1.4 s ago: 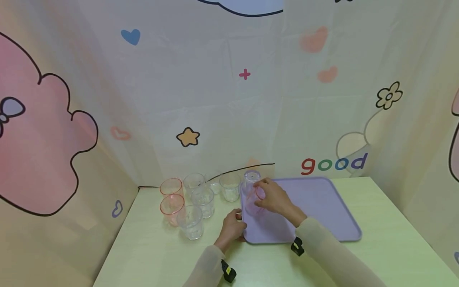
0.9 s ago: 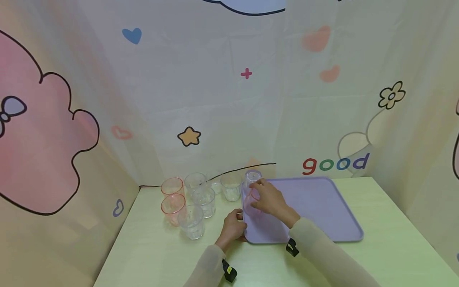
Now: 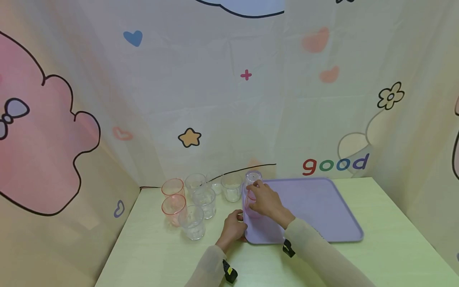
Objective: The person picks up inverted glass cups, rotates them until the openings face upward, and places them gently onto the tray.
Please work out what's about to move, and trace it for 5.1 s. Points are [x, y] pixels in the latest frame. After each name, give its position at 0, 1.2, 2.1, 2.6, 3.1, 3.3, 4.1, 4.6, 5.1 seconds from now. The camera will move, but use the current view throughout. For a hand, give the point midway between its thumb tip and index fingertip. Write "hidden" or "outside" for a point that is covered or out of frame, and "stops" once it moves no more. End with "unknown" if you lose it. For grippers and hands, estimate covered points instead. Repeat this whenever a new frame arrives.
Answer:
right hand: [250, 192] [267, 177] [305, 183] [324, 192] [336, 199] [340, 200] [346, 204] [345, 206] [347, 209]

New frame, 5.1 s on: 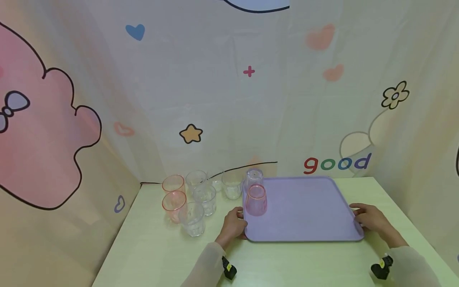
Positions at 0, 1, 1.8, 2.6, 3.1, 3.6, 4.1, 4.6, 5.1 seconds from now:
left hand: [246, 212] [245, 209] [240, 208] [224, 206] [217, 210] [210, 212] stops

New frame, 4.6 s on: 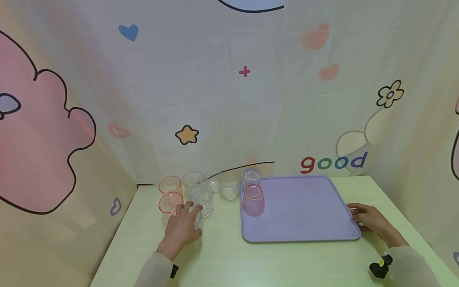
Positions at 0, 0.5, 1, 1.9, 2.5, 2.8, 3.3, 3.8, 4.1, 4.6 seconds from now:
clear faceted glass cup: [191, 222] [191, 221] [197, 223] [207, 211] [214, 208] [217, 207] [222, 203] [227, 202] [234, 201] [246, 200]
left hand: [205, 213] [204, 212] [206, 213] [211, 202] [217, 197] [218, 196] [222, 194] [225, 193] [230, 190] [238, 189]
right hand: [344, 207] [344, 206] [344, 207] [344, 207] [344, 207] [344, 203] [325, 188] [307, 185] [293, 186] [277, 193]

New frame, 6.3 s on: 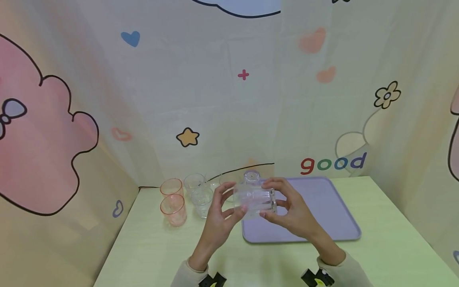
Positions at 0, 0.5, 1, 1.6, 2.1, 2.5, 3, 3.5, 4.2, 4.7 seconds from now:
clear faceted glass cup: [255, 199] [261, 199] [267, 201] [272, 208] [269, 212] [267, 215] [263, 218] [259, 220] [256, 223] [254, 225]
left hand: [242, 191] [239, 195] [240, 202] [238, 207] [241, 213] [243, 214] [244, 216] stops
right hand: [262, 197] [268, 194] [272, 196] [270, 202] [267, 204] [266, 207] [263, 210] [259, 212] [254, 214] [251, 214]

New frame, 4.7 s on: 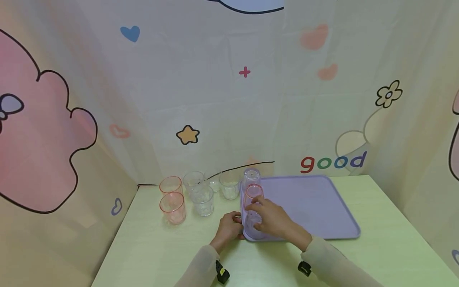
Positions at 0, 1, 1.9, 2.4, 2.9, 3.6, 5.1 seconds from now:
right hand: [251, 213] [251, 207] [280, 191] [302, 189] [322, 195] [339, 202] [345, 205]

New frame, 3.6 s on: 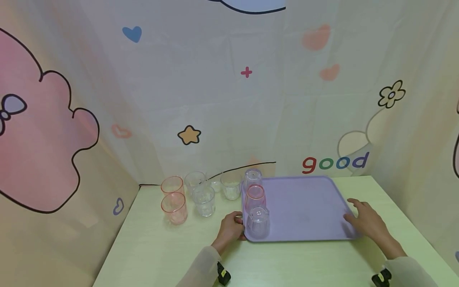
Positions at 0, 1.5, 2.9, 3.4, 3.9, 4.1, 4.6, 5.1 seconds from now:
left hand: [246, 216] [246, 217] [235, 211] [230, 207] [212, 197] [206, 196] [196, 197] [194, 199]

